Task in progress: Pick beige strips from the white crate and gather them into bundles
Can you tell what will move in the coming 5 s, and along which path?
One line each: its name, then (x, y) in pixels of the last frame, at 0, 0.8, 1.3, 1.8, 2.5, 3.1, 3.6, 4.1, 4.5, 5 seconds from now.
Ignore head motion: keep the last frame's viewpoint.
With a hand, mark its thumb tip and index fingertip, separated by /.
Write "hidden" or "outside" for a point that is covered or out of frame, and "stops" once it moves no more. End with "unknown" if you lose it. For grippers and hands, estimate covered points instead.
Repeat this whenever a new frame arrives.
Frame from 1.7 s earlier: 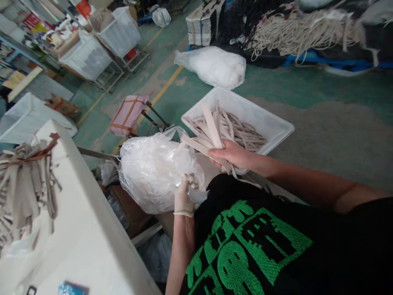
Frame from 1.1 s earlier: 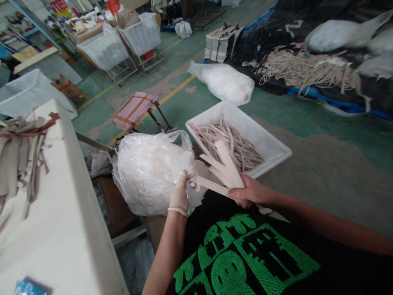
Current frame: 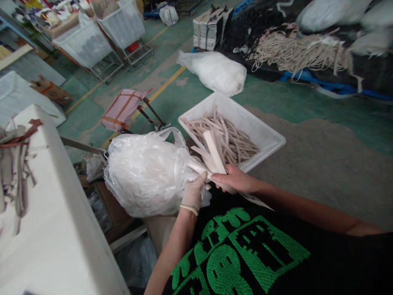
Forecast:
bundle of beige strips: (214, 161) (220, 161) (230, 157) (244, 156) (232, 152) (230, 156) (231, 156) (231, 148) (244, 112) (296, 106)
bunch of white plastic film strips: (199, 182) (204, 186) (206, 178) (210, 172) (214, 176) (204, 176) (205, 177) (210, 175) (202, 179) (201, 181)
left hand: (203, 171)/(202, 180) (210, 170)/(203, 181) (210, 160)/(206, 166) (217, 152)/(213, 149) (221, 161)/(214, 163) (210, 158)/(204, 162) (214, 161)/(206, 165) (219, 161)/(211, 163) (204, 162)/(202, 158) (201, 169)/(202, 167)
right hand: (212, 180)/(216, 183) (217, 181)/(218, 185) (220, 175)/(219, 177) (234, 176)/(227, 171) (225, 168)/(223, 170) (222, 174)/(220, 175) (222, 175)/(223, 179) (224, 169)/(228, 173) (229, 114)/(230, 111) (282, 112)/(275, 113)

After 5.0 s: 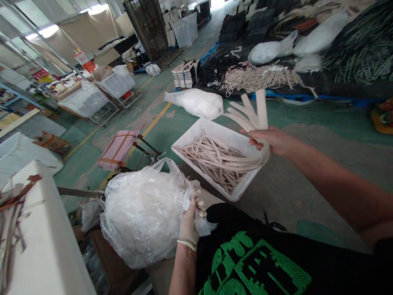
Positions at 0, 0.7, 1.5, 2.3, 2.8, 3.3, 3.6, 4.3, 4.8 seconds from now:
bundle of beige strips: (257, 127) (203, 180) (203, 169) (201, 167) (190, 153) (184, 154) (185, 153) (186, 156) (205, 171)
bunch of white plastic film strips: (198, 208) (203, 207) (197, 198) (200, 203) (199, 193) (201, 194) (204, 197) (203, 200) (193, 207)
left hand: (195, 195)/(197, 192) (222, 207)/(224, 215) (207, 203)/(206, 200) unknown
right hand: (248, 132)/(244, 134) (207, 203)/(209, 200) (199, 189)/(201, 185) (197, 187)/(198, 184) (184, 170)/(185, 167) (177, 164)/(178, 162) (177, 163)/(178, 160) (178, 163)/(178, 161) (212, 191)/(206, 195)

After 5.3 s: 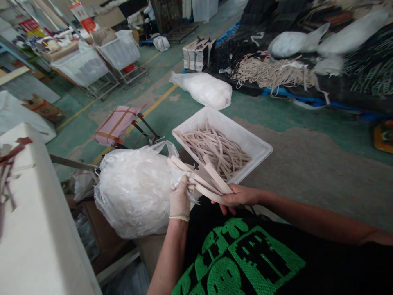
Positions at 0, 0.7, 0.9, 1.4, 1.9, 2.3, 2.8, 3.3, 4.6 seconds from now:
bundle of beige strips: (210, 183) (222, 164) (226, 173) (222, 171) (214, 170) (213, 168) (211, 161) (214, 166) (215, 163)
bunch of white plastic film strips: (184, 184) (184, 187) (186, 187) (187, 189) (192, 189) (195, 188) (199, 187) (189, 182) (199, 186)
left hand: (188, 174)/(187, 180) (176, 173)/(179, 178) (177, 172)/(182, 178) (182, 174)/(184, 180) (198, 178)/(193, 181) (198, 176)/(194, 181) (202, 174)/(197, 180) (197, 168)/(192, 173) (207, 175)/(201, 178)
right hand: (221, 201)/(214, 205) (225, 187)/(236, 195) (232, 198)/(243, 205) (226, 195)/(235, 202) (215, 192)/(223, 199) (215, 190)/(221, 197) (212, 184)/(214, 191) stops

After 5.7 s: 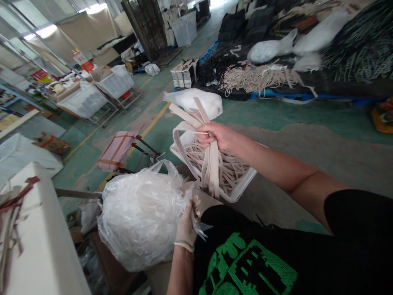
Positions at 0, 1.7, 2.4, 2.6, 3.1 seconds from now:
bundle of beige strips: (206, 135) (188, 168) (177, 158) (181, 157) (207, 182)
bunch of white plastic film strips: (194, 209) (196, 208) (193, 206) (193, 206) (187, 216)
left hand: (192, 198)/(195, 198) (196, 206)/(196, 199) (200, 210)/(204, 210) (198, 209)/(199, 210) (174, 195)/(184, 199)
right hand: (195, 132)/(203, 132) (191, 188)/(188, 184) (179, 176)/(178, 173) (181, 174)/(179, 171) (215, 201)/(218, 210)

